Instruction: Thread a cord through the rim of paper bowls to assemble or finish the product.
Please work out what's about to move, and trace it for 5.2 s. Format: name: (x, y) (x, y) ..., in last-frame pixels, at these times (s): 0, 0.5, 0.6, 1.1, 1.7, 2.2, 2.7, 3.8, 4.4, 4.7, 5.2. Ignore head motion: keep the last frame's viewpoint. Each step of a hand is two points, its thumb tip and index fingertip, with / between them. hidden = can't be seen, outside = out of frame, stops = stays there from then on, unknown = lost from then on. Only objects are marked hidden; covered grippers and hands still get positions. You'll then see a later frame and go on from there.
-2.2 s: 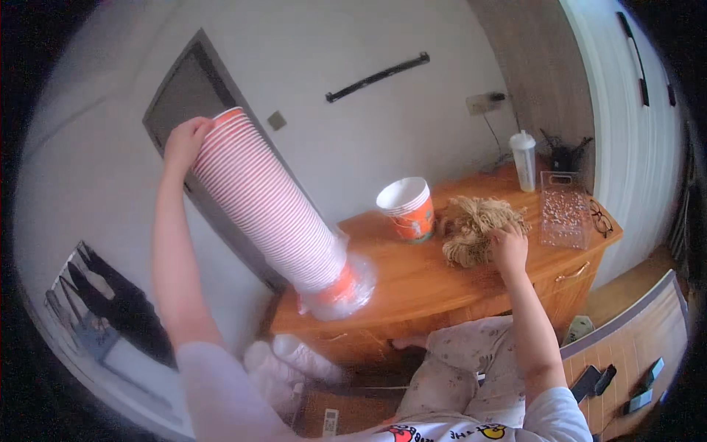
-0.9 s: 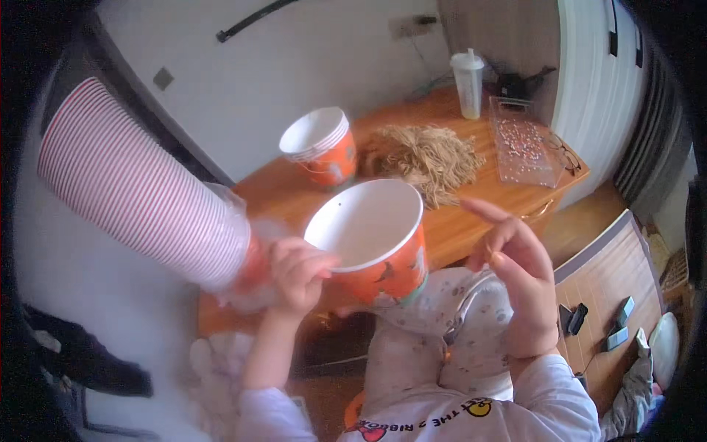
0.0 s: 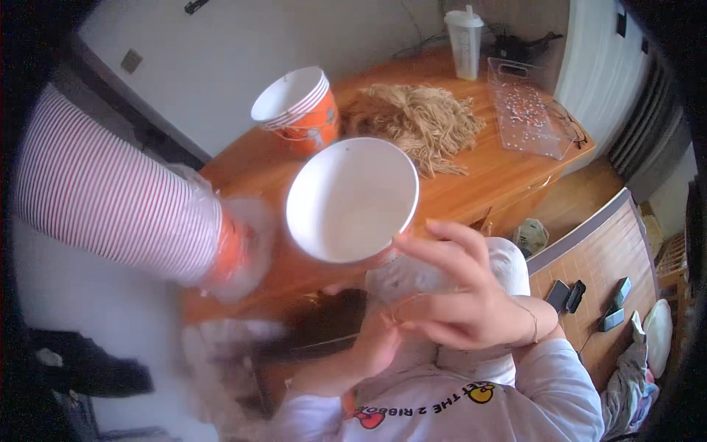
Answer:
orange paper bowl with white inside: (353, 203) (356, 204) (356, 204) (356, 204) (356, 204) (356, 204) (356, 204) (354, 204) (361, 213) stops
thin tan twine cord: (464, 301) (410, 338) (398, 338) (365, 335) (372, 305) (383, 305) (369, 308) (349, 278) (379, 289) (391, 311) (394, 306)
left hand: (381, 313)/(422, 292) (347, 296)/(356, 315) (334, 294)/(345, 312) (331, 289)/(341, 311) (357, 297)/(363, 298) (387, 307)/(386, 305) (354, 280)/(356, 288) (355, 266)/(352, 265) (380, 292)/(371, 290) (399, 310)/(387, 298) (402, 305)/(397, 299)
right hand: (414, 319)/(410, 316) (403, 343)/(385, 342) (400, 351)/(379, 348) (390, 378)/(368, 372) (385, 303)/(392, 279) (392, 302)/(400, 265) (406, 279)/(410, 262) (362, 283)/(338, 253) (435, 256)/(423, 246) (426, 252)/(407, 243) (412, 259)/(406, 251)

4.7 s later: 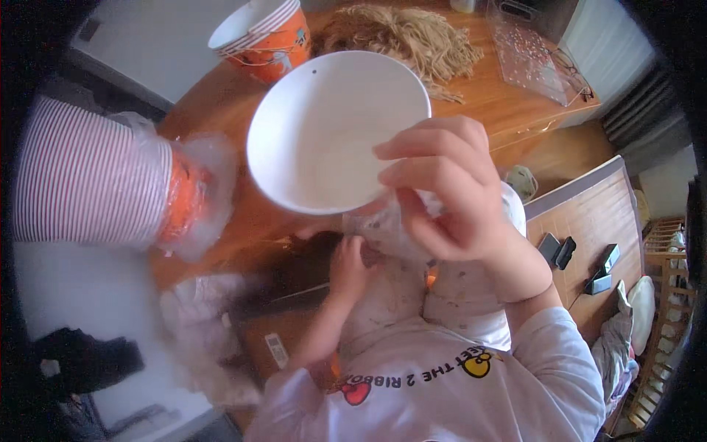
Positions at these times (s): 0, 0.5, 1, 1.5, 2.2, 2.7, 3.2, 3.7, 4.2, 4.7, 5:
thin tan twine cord: (370, 256) (374, 252) (335, 264) (322, 268) (343, 278) (355, 284) (368, 246) (343, 226) (339, 225) (338, 223) (339, 230)
left hand: (378, 256)/(365, 242) (382, 251)/(376, 244) (323, 244)/(308, 255) (296, 255)/(297, 265) (361, 275)/(368, 260) (375, 288)/(382, 279) (342, 231)/(354, 238) (353, 218)/(356, 222) (353, 218)/(345, 228) (326, 240)/(336, 223) (322, 235)/(321, 224)
right hand: (418, 188)/(395, 174) (400, 197)/(395, 185) (356, 291)/(349, 258) (346, 274)/(342, 261) (378, 276)/(356, 277) (385, 281)/(365, 283) (398, 274)/(405, 232) (374, 248)/(366, 217) (356, 233)/(326, 200) (385, 282)/(374, 272) (374, 260)/(371, 247)

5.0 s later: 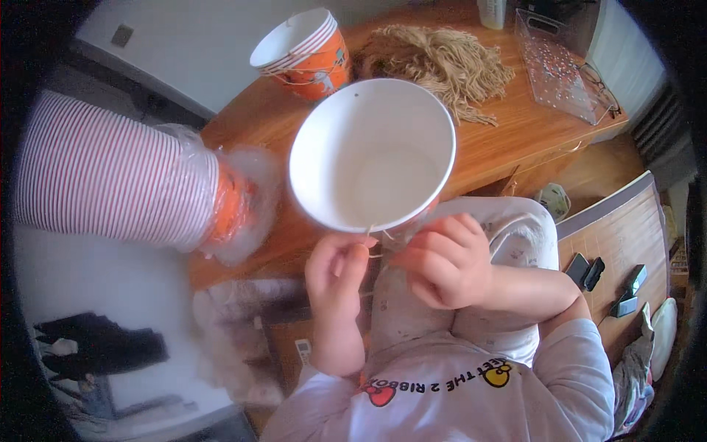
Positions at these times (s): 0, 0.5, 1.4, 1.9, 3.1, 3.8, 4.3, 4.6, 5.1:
left hand: (362, 249)/(362, 239) (374, 249)/(367, 239) (382, 257)/(374, 248) (386, 283)/(387, 261) (377, 265)/(362, 261) (377, 277)/(367, 265) (381, 279)/(378, 264) (384, 275)/(380, 263) (382, 259)/(381, 246)
right hand: (409, 275)/(407, 263) (410, 259)/(422, 254) (412, 277)/(401, 262) (410, 284)/(404, 271) (408, 288)/(401, 286) (401, 277)/(400, 266) (404, 276)/(391, 266) (402, 283)/(391, 263) (417, 251)/(432, 240)

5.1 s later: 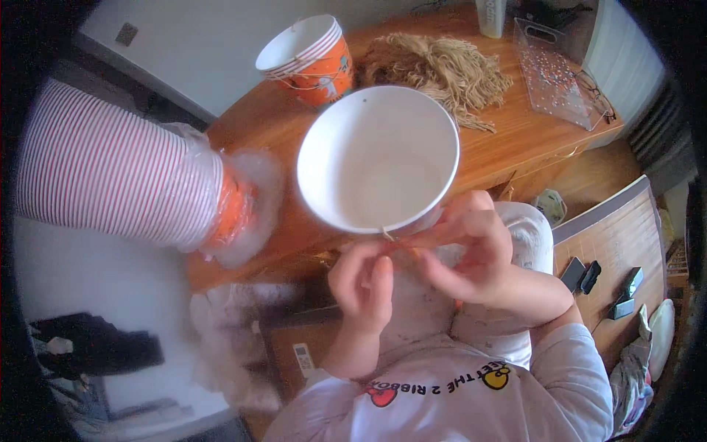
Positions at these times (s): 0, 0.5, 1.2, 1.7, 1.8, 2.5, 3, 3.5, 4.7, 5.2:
orange paper bowl with white inside: (378, 161) (378, 161) (378, 161) (378, 161) (378, 161) (378, 161) (378, 161) (378, 161) (392, 299) (420, 138)
thin tan twine cord: (389, 239) (393, 237) (391, 236) (384, 245) (383, 248) (387, 254) (384, 259) (389, 275) (316, 292) (471, 209)
left hand: (384, 260)/(383, 248) (400, 245)/(394, 237) (392, 243)/(389, 235) (377, 246)/(378, 242) (374, 249)/(377, 244) (384, 265)/(399, 257) (386, 271)/(389, 268) (363, 241)/(379, 243) (319, 273)/(288, 233) (398, 293)/(425, 290)
right hand: (418, 251)/(433, 240) (420, 243)/(431, 233) (415, 250)/(421, 238) (411, 263)/(417, 254) (410, 270)/(415, 262) (416, 286)/(426, 278) (417, 283)/(423, 275) (418, 331)/(432, 315) (490, 275)/(493, 273) (471, 235)/(469, 238)

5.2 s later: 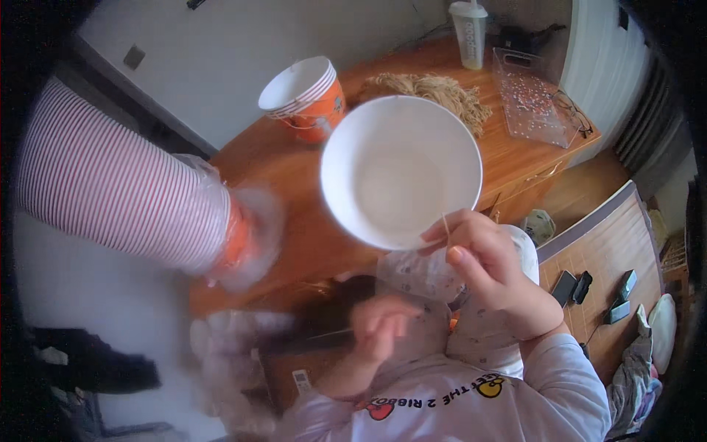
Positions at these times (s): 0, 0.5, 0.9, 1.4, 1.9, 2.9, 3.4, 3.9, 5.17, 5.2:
orange paper bowl with white inside: (401, 175) (390, 188) (391, 187) (390, 185) (395, 179) (395, 179) (395, 179) (386, 181) stops
thin tan twine cord: (447, 232) (430, 227) (432, 232) (430, 230) (419, 265) (428, 248) (418, 246) (394, 248) stops
left hand: (389, 313)/(414, 309) (423, 262)/(421, 288) (378, 262)/(377, 269) (356, 271)/(367, 259) (411, 281)/(390, 260) (401, 264)/(396, 271) (398, 251)/(400, 262) (397, 245)/(392, 247) (389, 251)/(392, 246) (387, 252)/(390, 247)
right hand: (448, 254)/(447, 257) (439, 262)/(437, 261) (438, 259)/(432, 259) (433, 255)/(426, 245) (446, 280)/(456, 262) (438, 274)/(464, 233) (451, 254)/(464, 233) (412, 263)/(394, 236) (429, 292)/(412, 280) (430, 293)/(413, 281)

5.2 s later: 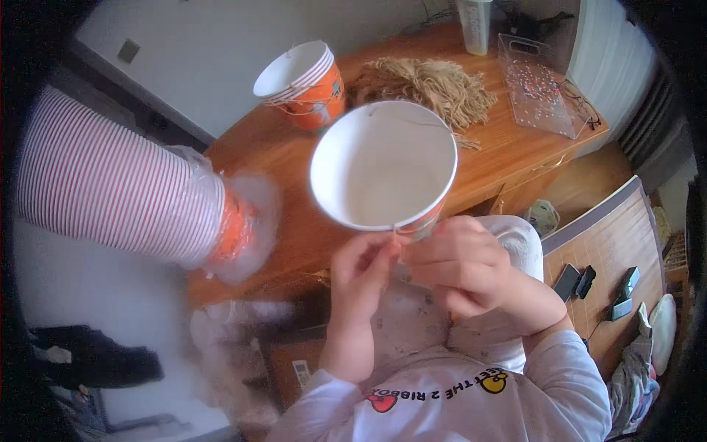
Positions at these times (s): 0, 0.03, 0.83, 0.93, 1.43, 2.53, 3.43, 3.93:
left hand: (391, 242)/(395, 237) (389, 243)/(393, 238) (389, 245)/(387, 237) (389, 246)/(389, 239) (397, 251)/(390, 240) (396, 254)/(391, 246) (382, 253)/(372, 247) (381, 259)/(369, 249)
right hand: (433, 287)/(415, 275) (434, 288)/(417, 276) (420, 258)/(423, 245) (421, 261)/(426, 248) (419, 266)/(421, 250) (416, 263)/(412, 247) (403, 267)/(393, 245) (403, 266)/(402, 245)

